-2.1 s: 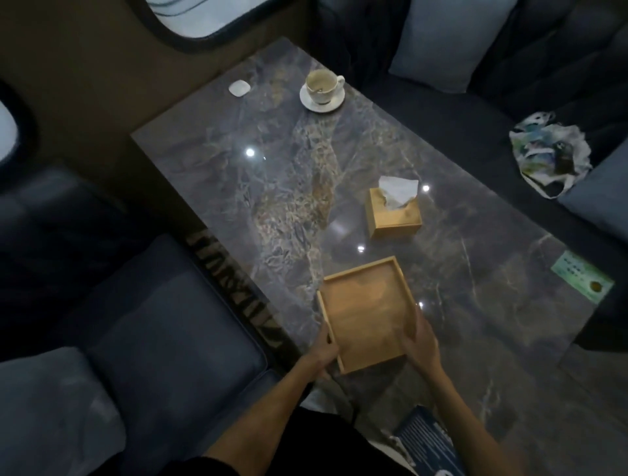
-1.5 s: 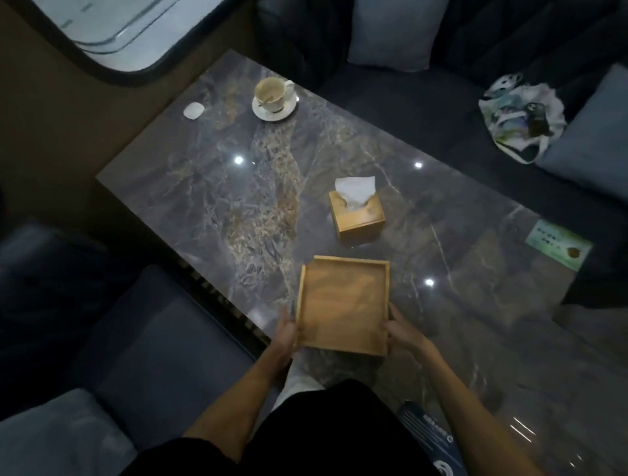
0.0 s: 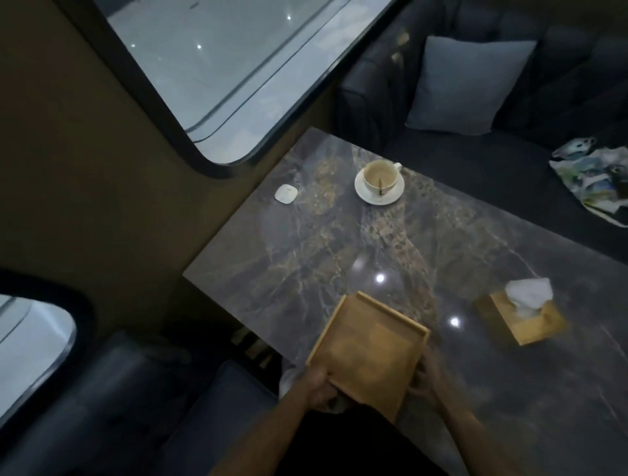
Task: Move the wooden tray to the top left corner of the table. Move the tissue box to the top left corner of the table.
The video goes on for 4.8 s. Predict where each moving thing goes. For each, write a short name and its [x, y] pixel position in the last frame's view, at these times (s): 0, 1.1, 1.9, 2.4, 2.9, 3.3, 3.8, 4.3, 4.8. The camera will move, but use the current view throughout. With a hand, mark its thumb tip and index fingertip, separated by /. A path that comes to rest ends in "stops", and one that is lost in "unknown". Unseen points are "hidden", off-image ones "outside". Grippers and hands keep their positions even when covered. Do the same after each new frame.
square wooden tray: [369, 353] [268, 243] [257, 232] stops
wooden tissue box: [526, 314] [526, 314] [526, 314] [526, 314] [526, 314] [526, 332] [554, 415] outside outside
left hand: [336, 362]/[329, 375] [223, 248]/[228, 252] [219, 237]/[228, 240] [353, 259]/[357, 265] [493, 324]/[495, 332] [516, 335]/[517, 340] [535, 424]/[544, 417] outside outside
right hand: [416, 341]/[402, 347] [295, 235]/[300, 232] [288, 209]/[287, 221] [421, 310]/[411, 307] [576, 319]/[576, 317] [550, 351]/[551, 350] [583, 442]/[581, 433] outside outside

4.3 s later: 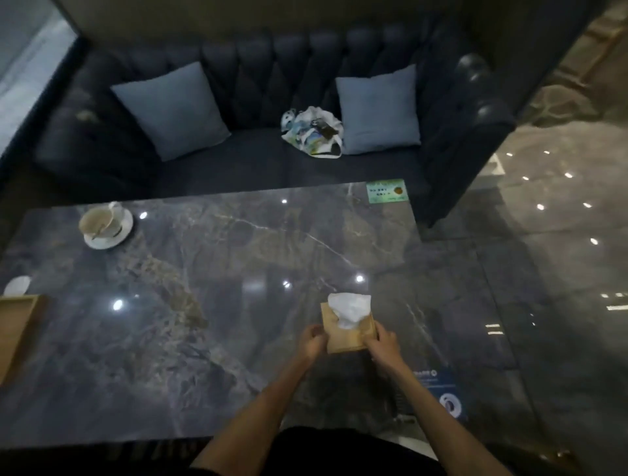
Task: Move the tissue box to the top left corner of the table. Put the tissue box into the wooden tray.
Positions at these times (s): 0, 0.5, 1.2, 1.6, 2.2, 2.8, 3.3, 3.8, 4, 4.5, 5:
wooden tissue box: [348, 325] [346, 352] [235, 380] [217, 386] [133, 392] outside outside outside outside outside outside
left hand: [326, 338]/[328, 330] [338, 358]/[332, 352] [213, 396]/[221, 390] [195, 402]/[203, 398] [97, 402]/[103, 397] outside outside outside outside outside outside
right hand: [362, 333]/[369, 324] [358, 368]/[361, 351] [250, 387]/[243, 361] [224, 394]/[222, 360] [134, 394]/[145, 365] outside outside outside outside outside [7, 349]/[21, 338]

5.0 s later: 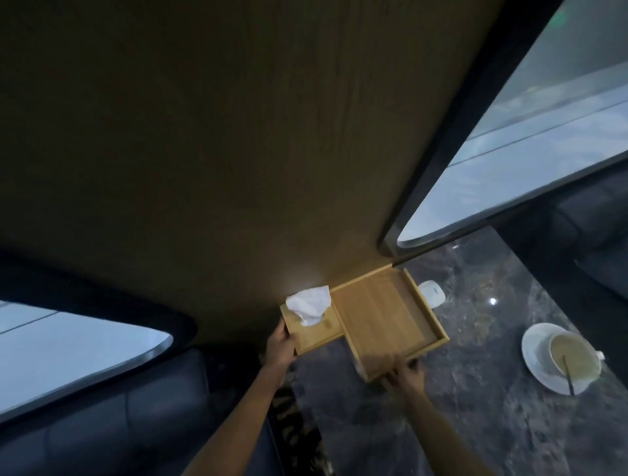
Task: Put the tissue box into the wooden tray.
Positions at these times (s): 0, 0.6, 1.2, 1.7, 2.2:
square wooden tray: [389, 322] [412, 314] [384, 323] [386, 317] [386, 317]
wooden tissue box: [312, 321] [336, 312] [307, 322] stops
left hand: [303, 331]/[296, 313] [321, 324]/[315, 305] [298, 339]/[289, 315] [299, 326]/[293, 316] [297, 340]/[282, 314]
right hand: [394, 361]/[402, 356] [414, 348]/[416, 356] [391, 363]/[393, 363] [349, 321]/[354, 308] [326, 321]/[326, 313]

